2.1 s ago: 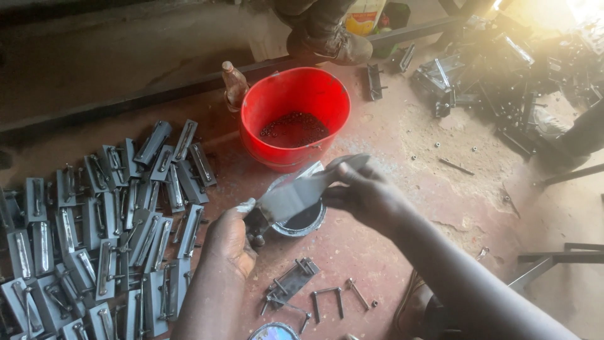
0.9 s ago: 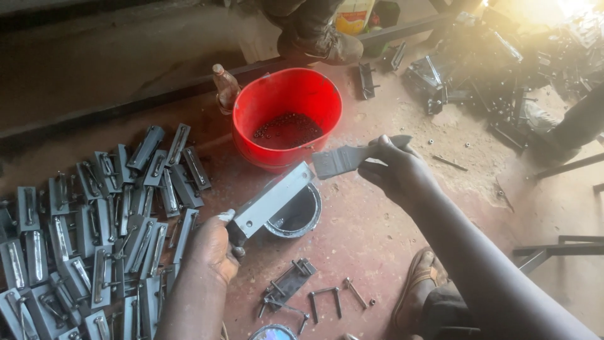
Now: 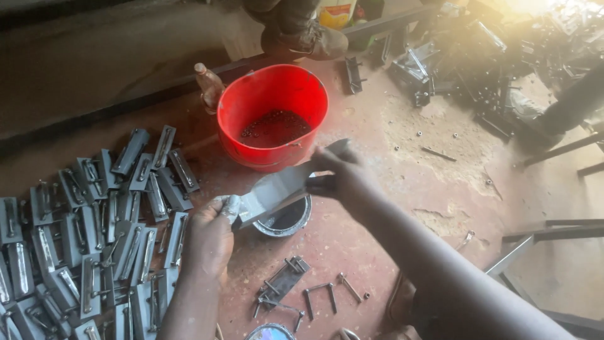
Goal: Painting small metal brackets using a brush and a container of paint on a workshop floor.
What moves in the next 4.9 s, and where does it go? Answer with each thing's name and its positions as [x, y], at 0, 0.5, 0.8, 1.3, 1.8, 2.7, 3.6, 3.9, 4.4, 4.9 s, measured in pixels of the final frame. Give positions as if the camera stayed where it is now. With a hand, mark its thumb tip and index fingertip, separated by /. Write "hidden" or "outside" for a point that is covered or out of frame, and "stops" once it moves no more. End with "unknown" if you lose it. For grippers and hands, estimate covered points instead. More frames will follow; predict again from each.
paint brush: [300, 174] [342, 145] [341, 144] [293, 156] [284, 165] [310, 158] [303, 163] [327, 137] [312, 161] [343, 146]
grey metal angle bracket: [267, 200] [243, 226] [247, 225] [254, 199] [266, 195] [248, 187] [251, 190] [244, 185] [251, 181] [239, 178]
left hand: [237, 201]/[245, 203] [215, 226]/[229, 230] [230, 229]/[231, 237] [221, 213]/[219, 210] [228, 220]/[232, 208] [208, 213]/[206, 199] [214, 205]/[208, 204] [206, 201]/[198, 197] [215, 197]/[214, 191] [199, 200]/[201, 191]
right hand: [318, 148]/[318, 156] [358, 121]/[356, 131] [357, 118]/[354, 132] [318, 146]/[308, 144] [299, 155]/[292, 153] [328, 148]/[321, 146] [321, 147]/[313, 144] [347, 121]/[339, 126] [320, 137]/[320, 147] [356, 129]/[354, 137]

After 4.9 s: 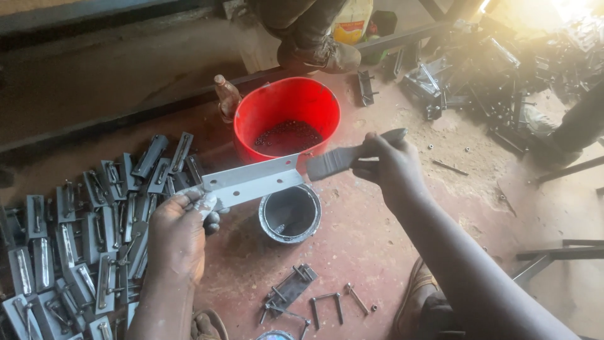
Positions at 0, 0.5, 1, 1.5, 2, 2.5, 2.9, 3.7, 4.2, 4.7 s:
paint brush: [353, 155] [333, 149] [352, 146] [352, 161] [279, 212] [297, 203] [296, 223] [342, 151] [318, 171] [331, 153]
grey metal angle bracket: [252, 182] [263, 184] [259, 181] [260, 182] [272, 191] [258, 206] [258, 210] [256, 197] [258, 187] [251, 192]
left hand: [214, 203]/[216, 194] [225, 205]/[225, 194] [222, 201]/[220, 198] [223, 197]/[222, 192] [247, 210]/[245, 205] [258, 214]/[261, 205] [259, 222]/[272, 220] [212, 218]/[219, 200] [215, 208]/[220, 204] [211, 209]/[212, 205]
right hand: [366, 139]/[364, 146] [349, 131]/[348, 140] [364, 132]/[363, 134] [363, 142]/[364, 147] [270, 213]/[266, 204] [283, 207]/[279, 203] [281, 207]/[285, 205] [342, 144]/[338, 149] [323, 170]/[314, 163] [339, 151]/[331, 148]

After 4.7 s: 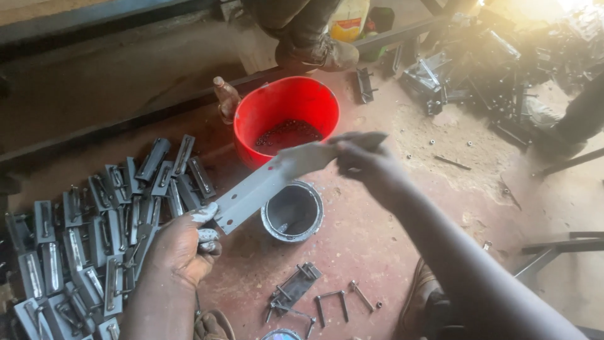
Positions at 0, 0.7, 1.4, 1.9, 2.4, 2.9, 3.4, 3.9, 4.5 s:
paint brush: [330, 152] [360, 150] [365, 293] [370, 264] [380, 204] [370, 205] [341, 191] [336, 188] [327, 224]
grey metal angle bracket: [252, 194] [253, 190] [246, 193] [253, 196] [272, 205] [286, 208] [280, 207] [301, 225] [300, 266]
square metal U-bolt: [331, 301] [331, 301] [323, 297] [327, 256] [306, 202] [300, 207] [275, 219] [310, 210] [313, 261]
left hand: [213, 211]/[213, 207] [211, 207]/[207, 203] [218, 202]/[225, 198] [220, 202]/[230, 200] [239, 211]/[245, 200] [255, 215]/[263, 206] [252, 210]/[260, 203] [277, 220]/[287, 217] [299, 238]/[305, 237]
right hand: [338, 150]/[330, 147] [358, 143]/[355, 145] [325, 294]/[331, 288] [337, 267]/[343, 258] [354, 184]/[350, 182] [341, 188]/[334, 186] [329, 198]/[326, 199] [320, 197]/[324, 192] [314, 235]/[318, 231]

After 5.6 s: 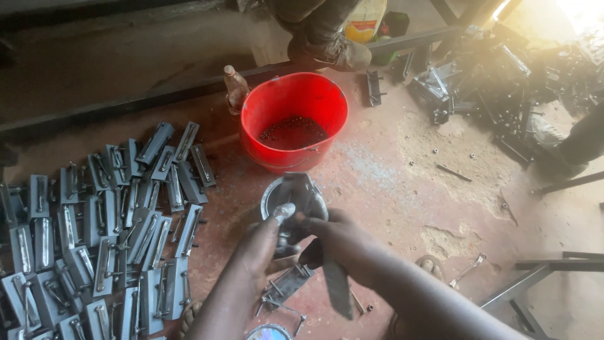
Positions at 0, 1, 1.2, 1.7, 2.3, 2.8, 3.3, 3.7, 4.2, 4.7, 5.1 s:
paint brush: [332, 264] [300, 217] [323, 196] [355, 158] [325, 181] [348, 175] [340, 163] [304, 157] [309, 205] [361, 163] hidden
grey metal angle bracket: [294, 208] [267, 248] [253, 245] [238, 188] [217, 170] [213, 179] [236, 196] [255, 195] [211, 183] [245, 197] [244, 181]
square metal U-bolt: [291, 238] [261, 246] [246, 251] [245, 181] [233, 167] [215, 164] [219, 209] [241, 203] [199, 197] [235, 210] [230, 194]
left hand: [291, 208]/[296, 224] [264, 243]/[236, 263] [260, 234]/[232, 264] [255, 225]/[214, 196] [249, 212]/[193, 184] [232, 195]/[188, 193] [205, 187]/[239, 228] [218, 186]/[253, 222] [182, 179]/[219, 197] [225, 188]/[247, 220] [192, 163]/[223, 200]
right hand: [297, 216]/[290, 228] [297, 210]/[298, 207] [317, 189]/[317, 189] [356, 153]/[357, 156] [340, 170]/[341, 176] [351, 168]/[352, 172] [348, 152]/[342, 158] [325, 159]/[313, 150] [317, 199]/[311, 201] [374, 143]/[367, 152] [294, 274]/[304, 283]

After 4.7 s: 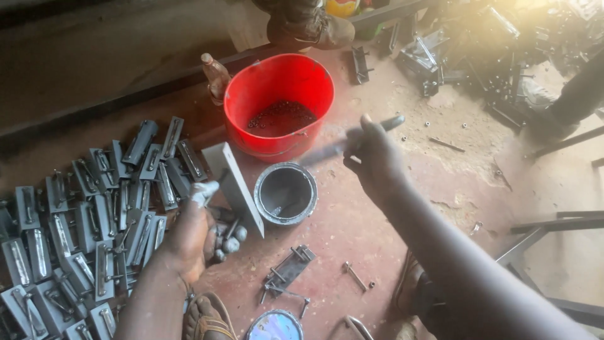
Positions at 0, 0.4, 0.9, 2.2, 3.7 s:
paint brush: [351, 143] hidden hidden [370, 212] [337, 211]
grey metal angle bracket: [234, 189] [231, 172] [238, 173] [249, 181] [285, 186]
square metal U-bolt: [225, 203] [217, 187] [236, 190] [239, 200] [262, 177]
square metal U-bolt: [292, 297] [292, 297] [278, 300] [297, 190] [269, 179]
left hand: [212, 181]/[238, 212] [174, 159]/[211, 194] [167, 167]/[203, 192] [216, 168]/[255, 192] [259, 170]/[300, 213]
right hand: [362, 121]/[356, 131] [296, 260]/[307, 267] [296, 293]/[298, 292] [338, 169]/[336, 181] [290, 201]/[289, 180]

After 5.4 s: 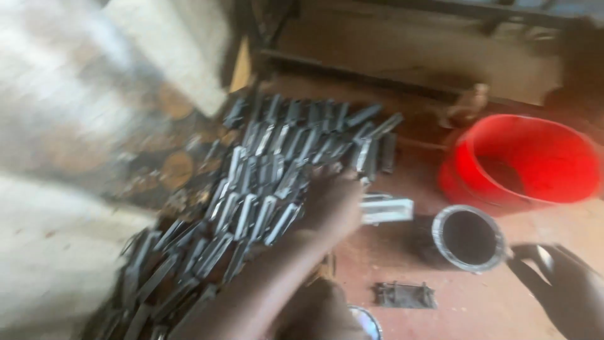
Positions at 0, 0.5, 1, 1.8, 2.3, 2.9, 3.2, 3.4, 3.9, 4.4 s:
paint brush: hidden hidden hidden outside outside [479, 322] [580, 339] [581, 315] [561, 254] outside
grey metal angle bracket: [382, 210] outside outside hidden hidden hidden hidden hidden hidden hidden
dark unpainted metal bracket: [405, 296] [405, 296] [405, 296] [405, 296] [420, 298] [443, 301] [521, 282] [530, 257] [501, 254] [446, 214]
square metal U-bolt with nuts: hidden hidden hidden hidden hidden hidden [552, 284] [559, 268] [530, 262] [580, 265]
left hand: [345, 208]/[359, 195] outside outside [376, 224]/[361, 193] [508, 228]/[487, 215] [482, 233]/[470, 244] [536, 241]/[561, 267] [548, 216]/[579, 258] [514, 225]/[514, 238] [462, 198]/[457, 208]
right hand: [525, 262]/[520, 231] [406, 237]/[396, 226] [375, 260]/[367, 255] [452, 325]/[452, 334] [404, 322]/[396, 319] [450, 300]/[448, 304] [539, 286]/[520, 282] [546, 257]/[540, 276] [530, 260]/[561, 279] [564, 257]/[572, 260]

